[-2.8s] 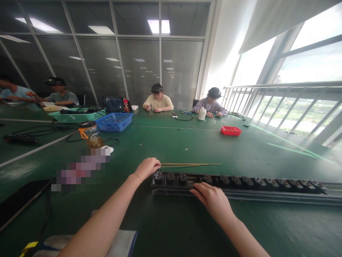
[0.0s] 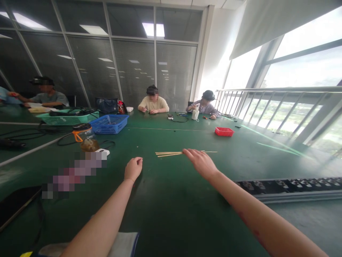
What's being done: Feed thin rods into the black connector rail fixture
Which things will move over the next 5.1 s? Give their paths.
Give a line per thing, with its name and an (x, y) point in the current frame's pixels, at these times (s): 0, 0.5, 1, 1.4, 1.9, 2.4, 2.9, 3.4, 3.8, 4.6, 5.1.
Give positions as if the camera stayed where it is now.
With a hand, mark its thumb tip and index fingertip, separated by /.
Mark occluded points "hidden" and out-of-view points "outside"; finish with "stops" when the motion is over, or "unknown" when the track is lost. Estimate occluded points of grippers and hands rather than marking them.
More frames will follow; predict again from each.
black connector rail fixture: (305, 190) (305, 190) (305, 190) (305, 190) (305, 190) (307, 190) (276, 188) (231, 186) stops
long thin brass rod: (186, 152) (276, 184) (274, 180) (275, 180) (275, 180) (271, 181) (243, 178) (198, 175) (200, 174) (189, 158) (184, 164)
medium thin brass rod: (182, 153) (268, 183) (266, 182) (268, 182) (267, 182) (263, 183) (236, 178) (188, 176) stops
short thin brass rod: (178, 155) (260, 183) (259, 183) (260, 183) (260, 183) (256, 184) (228, 179) (180, 177) stops
left hand: (142, 160)/(143, 160) (143, 159)/(144, 160) (143, 159)/(145, 161) (144, 160)/(145, 161) (144, 160)/(145, 161) (144, 160)/(145, 161) (144, 160)/(146, 161) (150, 156)/(151, 157) (161, 177)/(158, 177) (155, 159)/(155, 162) (155, 160)/(155, 161)
right hand: (193, 159)/(184, 152) (280, 192)/(260, 179) (277, 193)/(257, 179) (276, 194)/(258, 178) (275, 194)/(262, 177) (270, 202)/(268, 195) (229, 193)/(233, 195) (185, 191)/(188, 192) (188, 191)/(187, 187) stops

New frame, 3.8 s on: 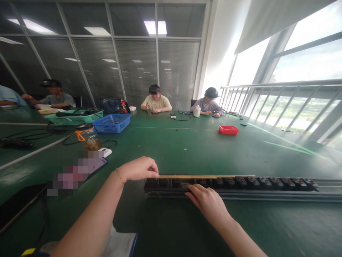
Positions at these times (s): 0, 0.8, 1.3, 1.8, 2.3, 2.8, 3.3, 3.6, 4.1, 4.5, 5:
black connector rail fixture: (234, 188) (234, 188) (234, 188) (234, 188) (234, 188) (234, 188) (234, 188) (234, 188) (234, 188) (234, 188) (260, 190)
long thin brass rod: (200, 176) (189, 158) (184, 164) stops
medium thin brass rod: (190, 177) (190, 177) (190, 177) (190, 175) (179, 168) (175, 165) stops
short thin brass rod: (181, 178) (181, 178) (181, 178) (181, 178) (181, 178) (181, 178) (175, 162) (172, 166) (168, 166) stops
left hand: (160, 177)/(158, 178) (155, 158)/(155, 161) (155, 159)/(156, 161) (160, 172)/(160, 175) (153, 166)/(154, 168) (159, 165)/(159, 165) (156, 164)/(157, 166) (152, 166)/(153, 168) (139, 161)/(140, 160) (143, 161)/(144, 162) (140, 160)/(142, 161)
right hand: (189, 192)/(188, 188) (188, 192)/(188, 189) (188, 192)/(187, 190) (189, 192)/(187, 189) (189, 192)/(187, 189) (189, 192)/(187, 189) (189, 192)/(187, 189) (190, 192)/(188, 189) (189, 192)/(188, 189) (188, 192)/(188, 189) (217, 194)/(213, 192)

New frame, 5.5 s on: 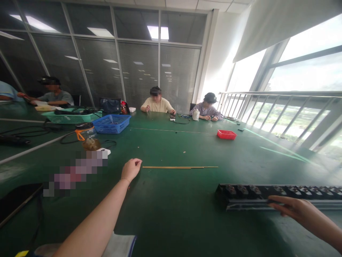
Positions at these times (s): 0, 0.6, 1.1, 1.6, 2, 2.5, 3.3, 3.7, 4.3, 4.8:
black connector rail fixture: (302, 198) (306, 198) (306, 198) (306, 198) (306, 198) (306, 198) (320, 199) (305, 199) (233, 193) (230, 192)
long thin brass rod: (181, 167) (180, 167) (188, 157) (274, 186) (273, 188) (274, 188) (275, 187) (265, 186) (202, 179) (202, 180)
medium thin brass rod: (174, 168) (174, 168) (183, 156) (266, 187) (265, 188) (266, 189) (267, 189) (258, 187) (193, 179) (191, 179)
short thin brass rod: (167, 168) (167, 168) (178, 155) (259, 188) (258, 189) (259, 189) (260, 190) (250, 187) (183, 180) (182, 179)
left hand: (141, 162)/(142, 163) (141, 162)/(142, 163) (141, 162)/(142, 162) (142, 162)/(143, 163) (142, 162)/(142, 162) (142, 162)/(143, 162) (142, 162)/(142, 162) (142, 162)/(143, 163) (155, 156)/(155, 158) (157, 174)/(157, 177)
right hand: (273, 207)/(266, 202) (170, 173)/(171, 168) (188, 162)/(183, 157) (289, 197)/(267, 183) (283, 201)/(264, 186) (284, 202)/(266, 185) (276, 208)/(271, 199) (264, 204)/(259, 200) (184, 193)/(189, 196) (183, 198)/(181, 187)

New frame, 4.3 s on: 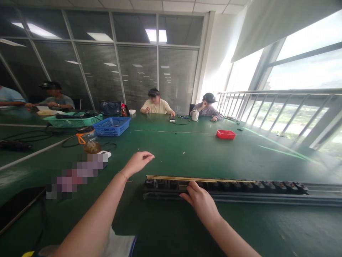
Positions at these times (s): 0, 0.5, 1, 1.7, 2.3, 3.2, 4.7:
long thin brass rod: (201, 179) (200, 179) (200, 179) (185, 168) stops
medium thin brass rod: (191, 179) (190, 179) (190, 180) (189, 183) (189, 183) (186, 174) (176, 169)
short thin brass rod: (182, 180) (181, 180) (180, 179) (179, 185) (179, 185) (179, 185) (173, 172)
left hand: (154, 157)/(154, 159) (156, 175)/(156, 178) (157, 175)/(156, 179) (154, 166)/(154, 170) (159, 180)/(159, 184) (155, 168)/(156, 171) (156, 171)/(157, 173)
right hand: (183, 193)/(189, 196) (182, 198)/(180, 187) (183, 200)/(179, 189) (184, 201)/(179, 194) (185, 203)/(178, 192) stops

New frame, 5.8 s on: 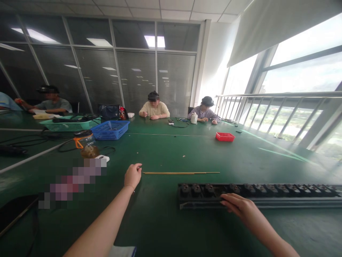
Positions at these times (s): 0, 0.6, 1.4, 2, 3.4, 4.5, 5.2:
black connector rail fixture: (265, 196) (303, 199) (308, 199) (308, 199) (319, 198) (232, 197) (232, 197)
long thin brass rod: (182, 173) (182, 173) (183, 173) (269, 175) (276, 186) (208, 186) (208, 184)
medium thin brass rod: (175, 173) (175, 173) (176, 173) (262, 177) (267, 187) (194, 186) (194, 186)
short thin brass rod: (169, 173) (169, 173) (169, 173) (254, 179) (259, 187) (183, 187) (183, 187)
left hand: (140, 167)/(142, 165) (145, 169)/(146, 168) (143, 165)/(144, 166) (144, 164)/(144, 163) (145, 165)/(146, 166) (166, 185)/(165, 187) (167, 180)/(165, 184)
right hand: (224, 202)/(218, 199) (278, 207)/(271, 202) (170, 182)/(170, 174) (275, 182)/(257, 172) (264, 204)/(264, 202) (185, 206)/(184, 198) (187, 204)/(184, 198)

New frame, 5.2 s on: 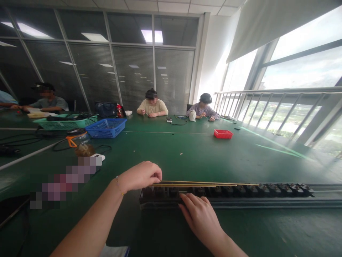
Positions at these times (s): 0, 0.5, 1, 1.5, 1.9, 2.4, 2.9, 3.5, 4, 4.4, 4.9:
black connector rail fixture: (229, 196) (229, 196) (229, 196) (229, 196) (229, 196) (229, 196) (229, 196) (230, 194) (267, 197) (282, 198) (282, 198)
long thin brass rod: (203, 183) (184, 169) stops
medium thin brass rod: (189, 185) (189, 185) (190, 185) (187, 171) (177, 172) (176, 172) stops
short thin brass rod: (178, 186) (178, 186) (178, 186) (178, 186) (178, 186) (180, 186) (172, 174) (169, 172) stops
left hand: (161, 179)/(160, 183) (153, 169)/(155, 172) (161, 184)/(160, 185) (159, 169)/(157, 172) (157, 170)/(155, 172) (159, 188)/(159, 189) (156, 174)/(156, 175) (141, 165)/(140, 167) stops
right hand: (182, 203)/(179, 196) (183, 203)/(178, 196) (183, 204)/(178, 197) (183, 204)/(178, 196) (183, 203)/(178, 196) (183, 203)/(178, 196) (183, 203)/(178, 197) (181, 201)/(180, 199) (233, 205)/(229, 200) (252, 191)/(246, 186) (170, 176)/(171, 170)

